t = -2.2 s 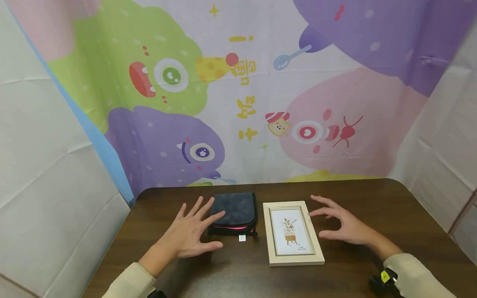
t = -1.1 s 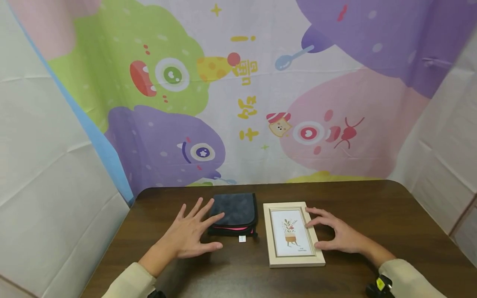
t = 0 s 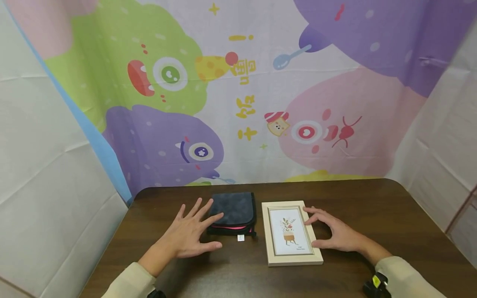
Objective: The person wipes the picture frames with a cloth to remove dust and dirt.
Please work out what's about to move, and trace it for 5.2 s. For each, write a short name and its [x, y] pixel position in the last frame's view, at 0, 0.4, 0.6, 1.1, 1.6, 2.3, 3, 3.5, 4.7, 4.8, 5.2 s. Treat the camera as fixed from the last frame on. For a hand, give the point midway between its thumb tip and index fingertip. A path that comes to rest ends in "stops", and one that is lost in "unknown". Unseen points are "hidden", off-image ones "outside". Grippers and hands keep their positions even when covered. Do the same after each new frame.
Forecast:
dark zippered pouch with pink trim: [231, 213] [231, 213] [231, 213] [231, 213] [231, 213] [231, 213] [231, 213] [232, 212] [231, 208] [231, 207] [229, 203]

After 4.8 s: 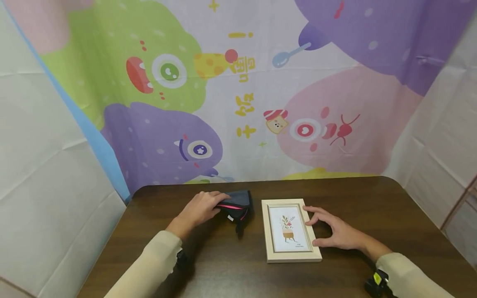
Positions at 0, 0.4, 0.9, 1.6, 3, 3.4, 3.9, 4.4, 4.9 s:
dark zippered pouch with pink trim: [230, 205] [229, 201] [231, 191] [243, 188] [266, 199] [270, 196] [276, 194] [291, 192] [304, 192]
left hand: [224, 201] [222, 194] [225, 186] [235, 182] [259, 195] [261, 196] [267, 195] [284, 190] [295, 188]

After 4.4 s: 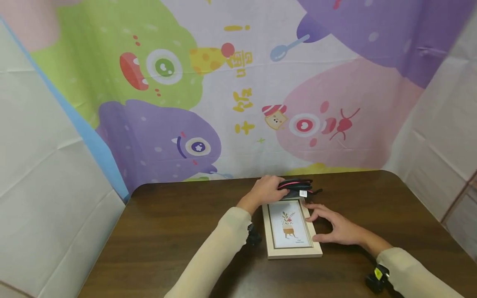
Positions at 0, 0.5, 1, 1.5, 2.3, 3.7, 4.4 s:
dark zippered pouch with pink trim: [291, 188] [303, 188] [299, 188] [286, 190] [281, 185] [297, 191] [286, 191]
left hand: [284, 186] [295, 184] [291, 185] [279, 187] [273, 179] [290, 190] [280, 186]

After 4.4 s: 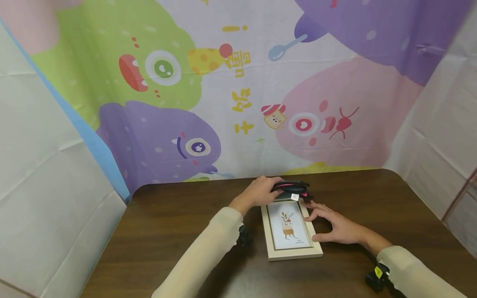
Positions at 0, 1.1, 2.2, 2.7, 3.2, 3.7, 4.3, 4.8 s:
dark zippered pouch with pink trim: [286, 190] [274, 189] [299, 187] [295, 188] [280, 187] [283, 187] [303, 187] [298, 188]
left hand: [280, 186] [266, 185] [290, 184] [287, 184] [273, 183] [276, 184] [295, 184] [289, 184]

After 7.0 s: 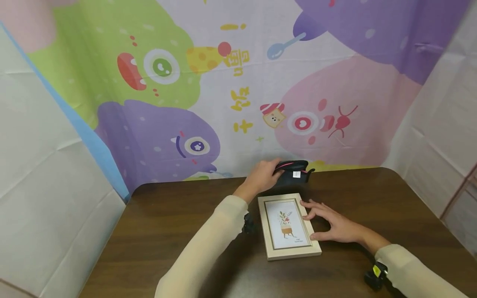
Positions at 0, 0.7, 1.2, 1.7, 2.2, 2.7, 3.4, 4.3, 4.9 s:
dark zippered pouch with pink trim: [288, 175] [261, 167] [263, 179] [264, 190] [268, 202] [269, 203] [272, 216] [279, 244] [276, 223]
left hand: [278, 167] [252, 162] [254, 171] [257, 186] [258, 202] [259, 204] [262, 220] [265, 248] [264, 225]

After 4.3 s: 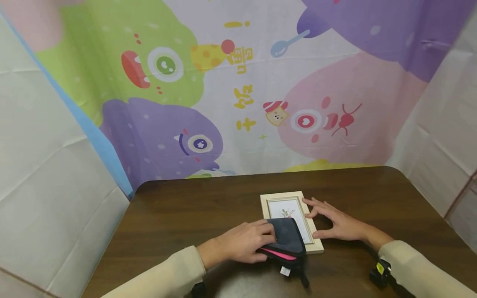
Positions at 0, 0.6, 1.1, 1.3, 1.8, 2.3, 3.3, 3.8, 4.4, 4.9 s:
dark zippered pouch with pink trim: [282, 242] [279, 221] [273, 202] [274, 201] [277, 217] [280, 235] [273, 201] [273, 199] [264, 190] [250, 187]
left hand: [268, 245] [266, 223] [263, 203] [263, 203] [265, 220] [268, 240] [264, 204] [264, 201] [254, 185] [242, 183]

